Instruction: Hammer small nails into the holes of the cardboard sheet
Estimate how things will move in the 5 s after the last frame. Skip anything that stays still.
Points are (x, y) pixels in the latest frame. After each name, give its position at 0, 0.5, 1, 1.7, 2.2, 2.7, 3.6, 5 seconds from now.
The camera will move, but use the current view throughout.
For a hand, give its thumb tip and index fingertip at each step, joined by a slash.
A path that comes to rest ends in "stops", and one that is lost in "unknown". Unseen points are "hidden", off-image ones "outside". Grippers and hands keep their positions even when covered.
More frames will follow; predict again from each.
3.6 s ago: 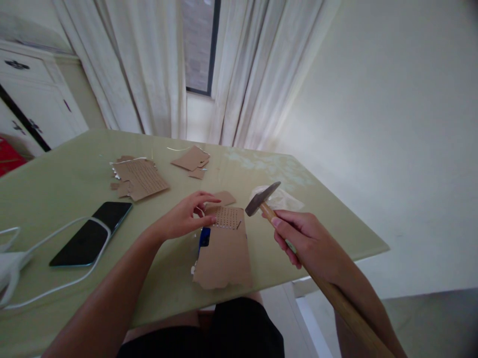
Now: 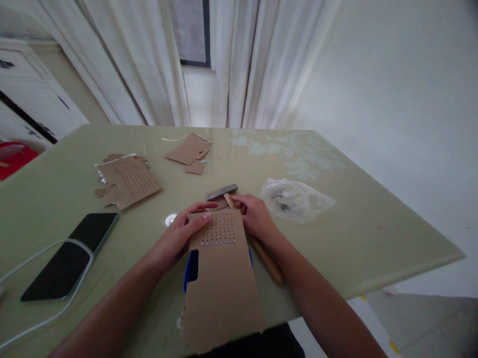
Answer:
left hand: (214, 214)/(215, 207) (217, 241)/(222, 211) (220, 242)/(227, 227) (221, 241)/(227, 228) (220, 237)/(224, 229) stops
right hand: (229, 213)/(227, 201) (227, 225)/(221, 204) (227, 245)/(216, 209) (225, 245)/(214, 212) (225, 244)/(213, 223) (224, 243)/(213, 228) stops

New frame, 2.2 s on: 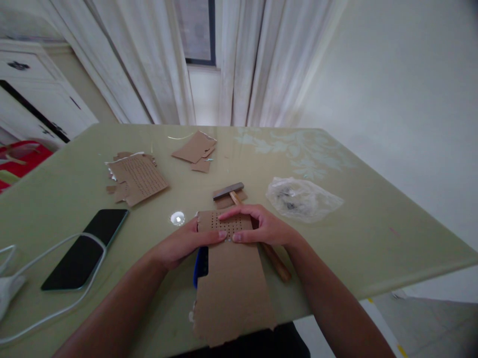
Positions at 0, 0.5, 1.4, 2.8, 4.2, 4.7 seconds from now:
perforated cardboard sheet with red underside: (232, 271) (231, 272) (231, 272) (232, 272) (236, 222) (240, 234)
left hand: (227, 234)/(230, 227) (228, 231)/(230, 226) (229, 231)/(229, 226) (229, 231)/(228, 228) (218, 211)/(214, 212) (219, 218)/(220, 221)
right hand: (233, 242)/(221, 220) (231, 241)/(220, 226) (233, 241)/(221, 227) (233, 239)/(221, 227) (252, 202)/(248, 172) (246, 206)/(242, 197)

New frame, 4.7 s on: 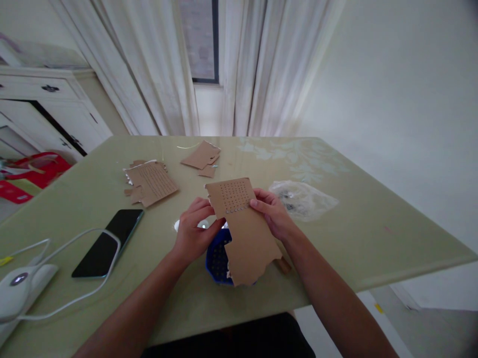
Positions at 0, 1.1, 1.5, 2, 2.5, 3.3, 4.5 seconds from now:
perforated cardboard sheet with red underside: (243, 229) (242, 234) (241, 232) (242, 224) (239, 226) (247, 210) (237, 238)
small steel nail: hidden hidden hidden hidden (230, 213) (190, 211) (186, 209)
left hand: (225, 214)/(226, 217) (220, 213)/(221, 221) (222, 213)/(225, 217) (225, 213)/(225, 203) (220, 216)/(222, 219) (190, 208)/(188, 211) (222, 217)/(224, 224)
right hand: (248, 203)/(245, 197) (240, 210)/(235, 201) (241, 209)/(236, 200) (245, 209)/(243, 198) (240, 209)/(239, 203) (254, 190)/(252, 190) (243, 211)/(239, 204)

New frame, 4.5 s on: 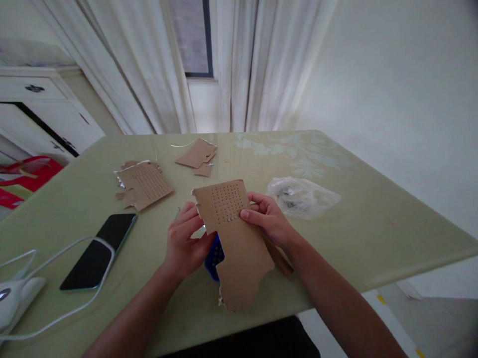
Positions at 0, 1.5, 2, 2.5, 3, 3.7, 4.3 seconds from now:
perforated cardboard sheet with red underside: (235, 242) (232, 240) (242, 221) (240, 221) (238, 223) (226, 243) (227, 249)
small bunch of steel nails: hidden (225, 218) (177, 212) (189, 215) stops
left hand: (218, 220)/(220, 227) (218, 219)/(223, 222) (181, 199)/(179, 203) (189, 209)/(178, 212) (199, 215)/(188, 206) (216, 220)/(218, 227) (215, 224)/(221, 230)
right hand: (240, 213)/(236, 205) (236, 214)/(234, 207) (244, 196)/(243, 194) (244, 196)/(243, 194) (244, 196)/(243, 195) (241, 213)/(233, 207) (236, 217)/(230, 213)

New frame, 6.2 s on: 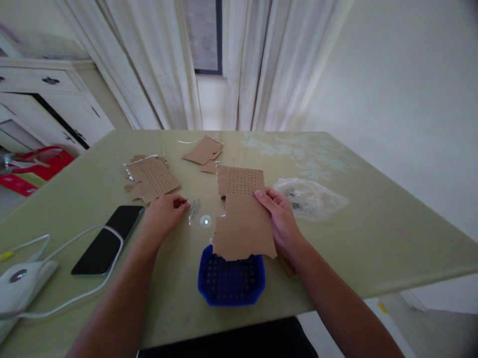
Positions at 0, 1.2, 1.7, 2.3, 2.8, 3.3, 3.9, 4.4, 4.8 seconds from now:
perforated cardboard sheet with red underside: (243, 214) (223, 254) (216, 259) (218, 241) (225, 233) (222, 247) (218, 240) (238, 214) (235, 226)
small steel nail: hidden (240, 220) (236, 223) (235, 210) (235, 207) (225, 222) (192, 216) (183, 209) (187, 208)
right hand: (255, 191)/(254, 196) (242, 218)/(240, 209) (240, 224)/(235, 200) (241, 209)/(238, 192) (239, 218)/(241, 200) (235, 229)/(235, 209) (237, 222)/(233, 209) (259, 201)/(259, 191) (257, 210)/(256, 194)

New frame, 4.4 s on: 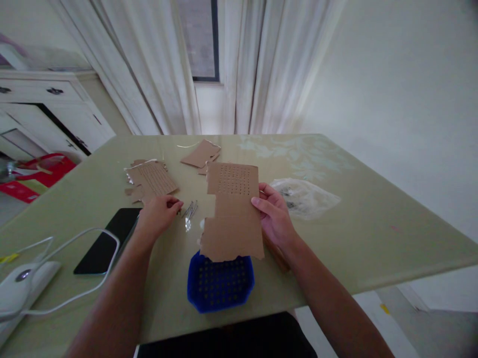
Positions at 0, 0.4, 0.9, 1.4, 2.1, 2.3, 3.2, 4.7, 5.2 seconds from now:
perforated cardboard sheet with red underside: (233, 213) (230, 225) (250, 231) (240, 230) (229, 232) stops
wooden-handled hammer: (275, 254) (275, 254) (275, 254) (275, 254) (275, 254) (275, 254) (261, 233) (270, 213) (271, 212)
blue plastic basket: (220, 281) (220, 281) (217, 278) (212, 252) (207, 229) stops
small steel nail: hidden hidden hidden hidden hidden hidden (180, 212) (214, 213) (213, 213)
left hand: (180, 203)/(178, 208) (184, 206)/(180, 211) (219, 249)/(220, 237) unknown
right hand: (251, 199)/(252, 190) (249, 208)/(249, 194) (253, 201)/(251, 175) (248, 203)/(248, 179) (239, 200)/(244, 198) (237, 202)/(243, 197) (246, 194)/(247, 194) (256, 188)/(251, 184) (257, 188)/(252, 185)

